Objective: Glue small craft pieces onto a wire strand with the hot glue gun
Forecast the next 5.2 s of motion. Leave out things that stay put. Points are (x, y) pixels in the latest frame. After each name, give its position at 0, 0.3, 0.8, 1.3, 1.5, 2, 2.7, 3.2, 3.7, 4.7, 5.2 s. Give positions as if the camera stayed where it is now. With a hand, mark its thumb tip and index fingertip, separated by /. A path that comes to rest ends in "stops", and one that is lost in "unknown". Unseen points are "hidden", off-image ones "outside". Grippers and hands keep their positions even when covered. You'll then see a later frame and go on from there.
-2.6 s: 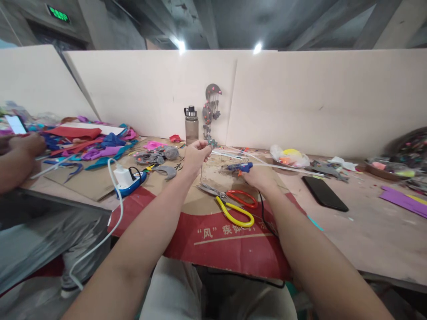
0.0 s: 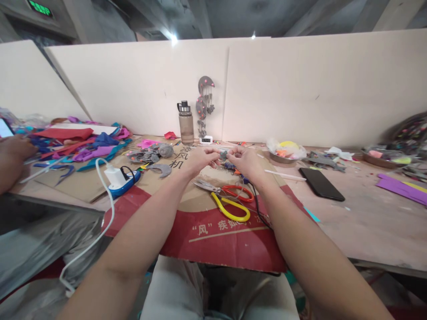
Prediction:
right hand: (228, 156)/(230, 159) (225, 159)/(226, 161) (224, 156)/(225, 152) (229, 152)/(230, 157) (228, 153)/(229, 158) (226, 155)/(230, 147) (226, 154)/(227, 156) stops

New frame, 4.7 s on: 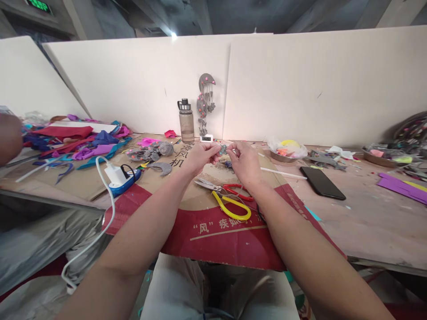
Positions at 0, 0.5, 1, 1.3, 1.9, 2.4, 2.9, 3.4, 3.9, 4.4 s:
wire strand with small gray craft pieces: (223, 149) (223, 150) (224, 151) (223, 152) (222, 148) (224, 148) (224, 149) (226, 154) (225, 158) (223, 152)
left hand: (224, 147)/(221, 153) (227, 154)/(226, 153) (227, 154)/(226, 156) (223, 154)/(221, 159) (224, 149)/(221, 155) (226, 149)/(223, 154) (224, 150)/(222, 154) (225, 152)/(225, 156) (224, 164)/(224, 165) (224, 155)/(219, 154)
right hand: (230, 151)/(228, 152) (229, 151)/(228, 153) (229, 150)/(228, 153) (228, 151)/(227, 153) (226, 152)/(226, 155) (226, 152)/(227, 155) (227, 150)/(231, 150) (231, 155)/(231, 157) (227, 161)/(229, 161) (228, 153)/(229, 153)

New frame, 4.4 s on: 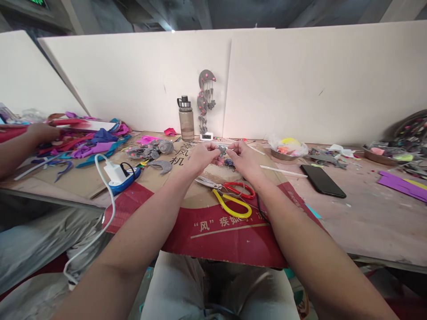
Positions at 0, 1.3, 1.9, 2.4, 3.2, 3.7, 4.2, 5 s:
wire strand with small gray craft pieces: (223, 150) (224, 148) (224, 148) (225, 147) (225, 154) (225, 156) (228, 160) (225, 158)
left hand: (224, 153)/(219, 152) (227, 149)/(222, 150) (228, 147)/(224, 150) (229, 149)/(225, 150) (220, 159)/(222, 158) (220, 161)/(222, 163) (229, 161)/(229, 164) (222, 165)/(222, 167)
right hand: (228, 151)/(229, 151) (230, 150)/(233, 146) (231, 150)/(229, 151) (231, 149)/(229, 150) (230, 153)/(228, 150) (228, 157)/(226, 158) (233, 160)/(231, 163) (229, 162)/(227, 159)

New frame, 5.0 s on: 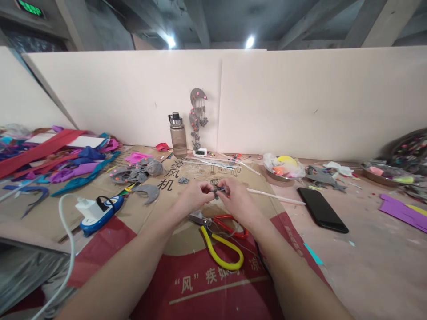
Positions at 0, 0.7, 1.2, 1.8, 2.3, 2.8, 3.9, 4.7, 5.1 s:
blue hot glue gun: (222, 190) (222, 190) (222, 190) (222, 190) (222, 190) (222, 190) (224, 171) stops
wire strand with small gray craft pieces: (216, 188) (215, 183) (216, 183) (216, 185) (215, 180) (204, 173) (196, 167) stops
left hand: (212, 197)/(212, 198) (213, 184)/(211, 186) (216, 186)/(213, 188) (216, 190)/(214, 193) (215, 181)/(213, 182) (204, 173)/(200, 175) (199, 170)/(197, 170) (201, 171)/(200, 169) (201, 171)/(200, 170)
right hand: (220, 193)/(218, 190) (218, 185)/(221, 193) (218, 186)/(219, 189) (218, 191)/(220, 194) (220, 185)/(222, 187) (238, 180)/(240, 188) (222, 185)/(222, 178) stops

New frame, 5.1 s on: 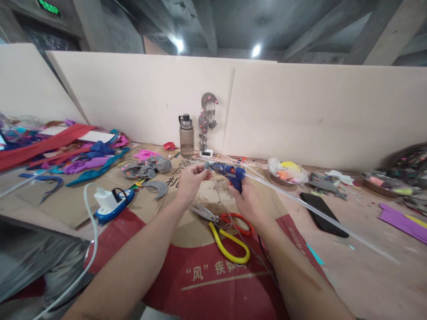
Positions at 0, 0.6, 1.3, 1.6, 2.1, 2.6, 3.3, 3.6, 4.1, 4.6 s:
blue hot glue gun: (232, 172) (234, 172) (239, 186) (249, 190) hidden hidden hidden hidden hidden hidden
wire strand with small gray craft pieces: (207, 166) (207, 166) (216, 171) (221, 176) (224, 178) (224, 180) (224, 181) (226, 185) (224, 189) (223, 187)
left hand: (212, 169)/(210, 168) (211, 169)/(209, 168) (217, 174)/(216, 175) (220, 179)/(221, 177) (223, 180)/(221, 181) (224, 182)/(222, 184) (221, 184)/(222, 186) (223, 187)/(226, 190) (222, 194)/(223, 196) (220, 191)/(222, 194)
right hand: (231, 185)/(229, 176) (231, 185)/(230, 178) (240, 185)/(248, 187) (222, 181)/(230, 176) (228, 180)/(228, 181) (229, 180)/(229, 181) (228, 181)/(228, 181) (230, 184)/(229, 186) (228, 191)/(227, 193) (227, 189)/(224, 188)

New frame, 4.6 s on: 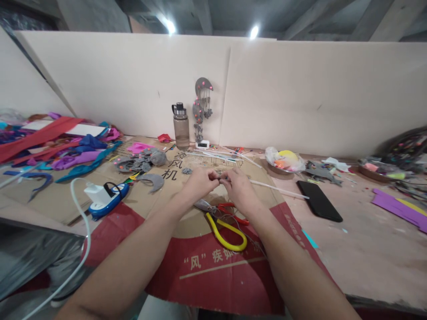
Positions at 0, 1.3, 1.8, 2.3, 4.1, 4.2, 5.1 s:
wire strand with small gray craft pieces: (220, 178) (220, 172) (223, 174) (221, 174) (183, 149) (188, 152) (196, 154)
left hand: (217, 182)/(219, 185) (221, 175)/(219, 175) (223, 180)/(224, 178) (218, 178)/(216, 181) (181, 147)/(180, 151) (188, 151)/(187, 154) (197, 155)/(192, 159)
right hand: (224, 180)/(221, 179) (222, 174)/(225, 178) (226, 177)/(229, 180) (221, 178)/(223, 181) (239, 153)/(241, 160) (237, 167)/(240, 169) (225, 225)/(216, 204)

